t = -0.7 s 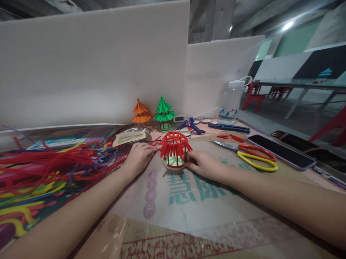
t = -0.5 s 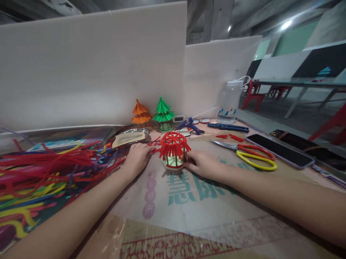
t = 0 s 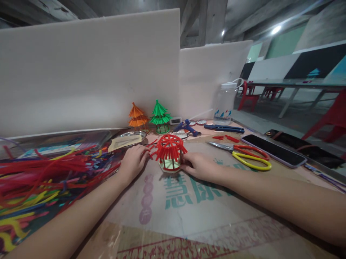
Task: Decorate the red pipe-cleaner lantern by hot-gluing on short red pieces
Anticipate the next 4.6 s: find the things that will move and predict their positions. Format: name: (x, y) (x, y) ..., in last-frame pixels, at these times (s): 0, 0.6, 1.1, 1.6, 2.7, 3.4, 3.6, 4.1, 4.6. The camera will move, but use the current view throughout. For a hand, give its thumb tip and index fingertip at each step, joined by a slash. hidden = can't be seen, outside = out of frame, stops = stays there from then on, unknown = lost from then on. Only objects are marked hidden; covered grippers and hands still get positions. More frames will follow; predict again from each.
red pipe-cleaner lantern: (170, 153) (170, 154) (176, 152) (167, 155) (167, 154) (163, 146) stops
blue hot glue gun: (187, 127) (187, 127) (187, 127) (187, 127) (188, 126) (206, 149) (204, 151) (201, 156) (200, 157)
left hand: (148, 152)/(149, 153) (159, 163)/(162, 158) (164, 165)/(163, 161) (165, 164)/(165, 154) (162, 162)/(161, 159) (159, 159)/(154, 159) (158, 158)/(153, 158) (155, 159)/(153, 155) (155, 160)/(152, 156)
right hand: (181, 167)/(182, 167) (181, 167)/(180, 169) (193, 150)/(191, 151) (187, 153)/(186, 156) (189, 133)/(189, 129) (197, 157)/(197, 155) unknown

